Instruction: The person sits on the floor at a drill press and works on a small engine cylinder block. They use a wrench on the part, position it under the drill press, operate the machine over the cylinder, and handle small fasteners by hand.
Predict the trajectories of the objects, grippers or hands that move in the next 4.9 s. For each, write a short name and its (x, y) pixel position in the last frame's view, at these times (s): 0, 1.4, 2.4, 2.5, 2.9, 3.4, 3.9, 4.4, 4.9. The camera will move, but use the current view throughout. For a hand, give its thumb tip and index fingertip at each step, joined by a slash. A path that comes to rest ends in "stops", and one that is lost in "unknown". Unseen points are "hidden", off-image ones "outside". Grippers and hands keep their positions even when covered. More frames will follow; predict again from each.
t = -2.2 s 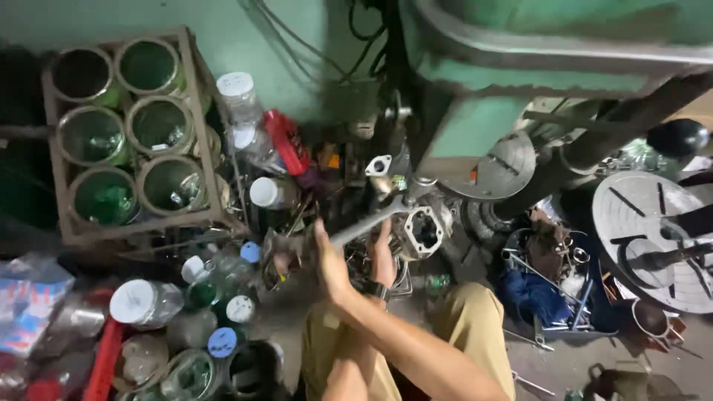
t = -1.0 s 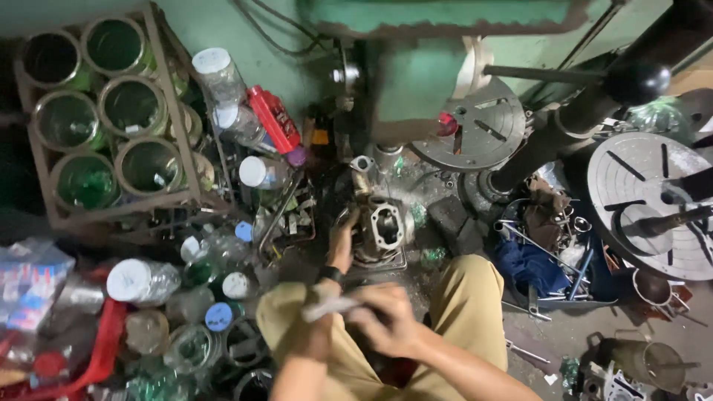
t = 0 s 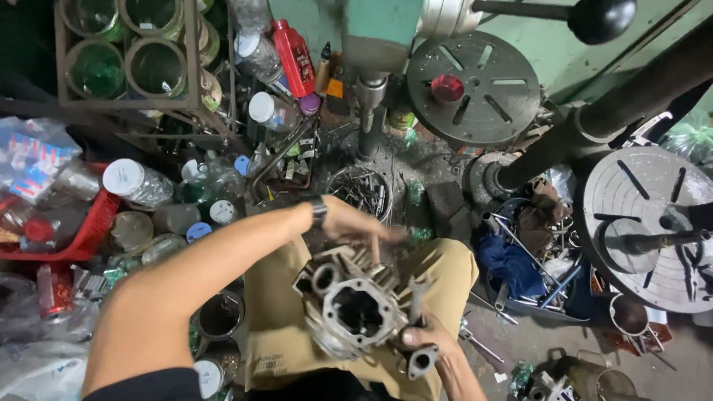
large silver combination wrench: (414, 317) (355, 137) (354, 143) (355, 142) (356, 143) (357, 152) (257, 198) (290, 118) (378, 171)
aluminium engine cylinder head: (354, 309) (344, 175) (348, 177) (350, 177) (348, 176) (349, 171) (353, 167) (352, 168) (359, 170)
left hand: (394, 237)/(377, 267) (313, 150)/(330, 149) (315, 149)/(331, 147) (315, 149)/(331, 146) (315, 149)/(331, 147) (314, 148)/(332, 144) (313, 140)/(333, 143) (314, 137)/(337, 140) (317, 146)/(340, 147)
right hand: (409, 332)/(391, 312) (334, 131)/(346, 127) (336, 137)/(346, 123) (336, 136)/(346, 124) (336, 136)/(346, 123) (350, 158)/(357, 150) (264, 180)/(262, 176) (302, 107)/(295, 103) (384, 191)/(381, 185)

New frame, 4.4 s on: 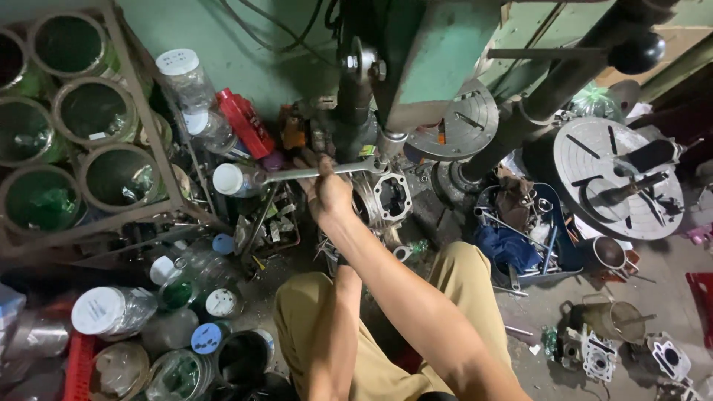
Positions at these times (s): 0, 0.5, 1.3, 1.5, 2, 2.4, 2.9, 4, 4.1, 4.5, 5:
large silver combination wrench: (317, 172) (441, 194) (423, 166) (421, 158) (457, 210) (455, 171) hidden (443, 216) (432, 214) (428, 201) (430, 152)
aluminium engine cylinder head: (383, 200) (386, 200) (396, 217) (392, 209) (387, 210) (389, 209) (394, 199) (382, 207) stops
left hand: (338, 183)/(356, 179) (339, 190)/(355, 184) (346, 195)/(356, 215) (345, 197)/(359, 213) (342, 198)/(357, 200) (342, 198)/(356, 198) (347, 189)/(356, 209) (337, 195)/(353, 199) (336, 195)/(353, 197) (332, 194)/(350, 204) (336, 201)/(347, 222)
right hand: (327, 157)/(317, 155) (462, 210)/(443, 206) (422, 130)/(417, 131) (449, 115)/(442, 120) (464, 198)/(450, 206) (457, 152)/(447, 163) (429, 117)/(426, 109) (453, 210)/(438, 216) (439, 210)/(425, 215) (438, 197)/(418, 203) (446, 143)/(437, 154)

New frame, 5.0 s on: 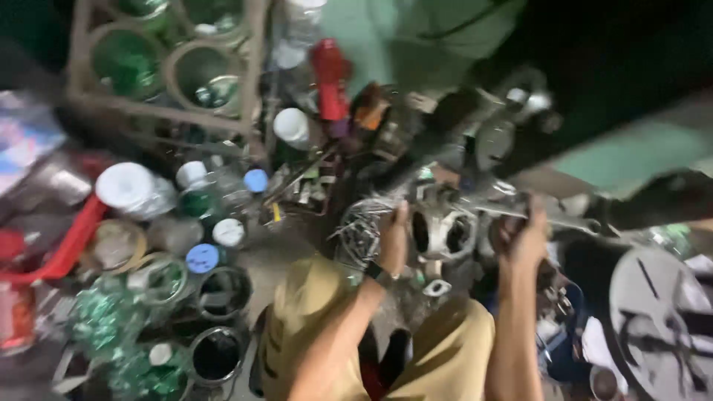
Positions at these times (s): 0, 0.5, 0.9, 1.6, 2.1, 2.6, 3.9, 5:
large silver combination wrench: (521, 213) (501, 199) (545, 241) (516, 259) (536, 219) (513, 199) (573, 223) (573, 223)
aluminium engine cylinder head: (441, 234) (446, 238) (445, 241) (436, 235) (442, 235) (439, 240) (463, 248) (427, 252)
left hand: (403, 206)/(401, 230) (408, 205)/(405, 229) (408, 206)/(409, 229) (402, 204)/(412, 215) (407, 208)/(419, 215) (404, 211)/(417, 219) (514, 180)/(511, 149) (557, 282)/(565, 270)
right hand: (543, 213)/(526, 218) (528, 191)/(525, 194) (595, 256)/(573, 252) (536, 255)/(517, 247) (560, 216)/(537, 223) (536, 180)/(519, 189) (479, 248)/(506, 217) (443, 242)/(458, 212)

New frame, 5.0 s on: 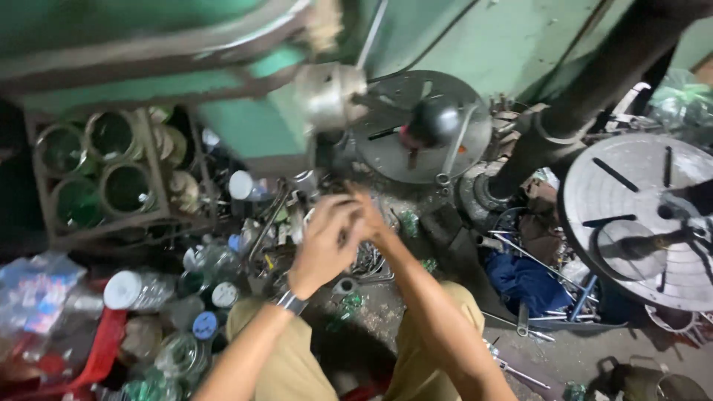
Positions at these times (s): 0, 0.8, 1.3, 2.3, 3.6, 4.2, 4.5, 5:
aluminium engine cylinder head: (323, 234) (299, 242) (302, 239) (302, 238) (311, 233) stops
left hand: (354, 215)/(352, 202) (413, 162)/(411, 143) (409, 163)/(406, 123) (396, 155)/(395, 147) (282, 209)/(304, 201) stops
right hand: (329, 219)/(341, 186) (325, 234)/(328, 222) (316, 232)/(320, 219) (315, 230)/(323, 202) (293, 219)/(308, 187) stops

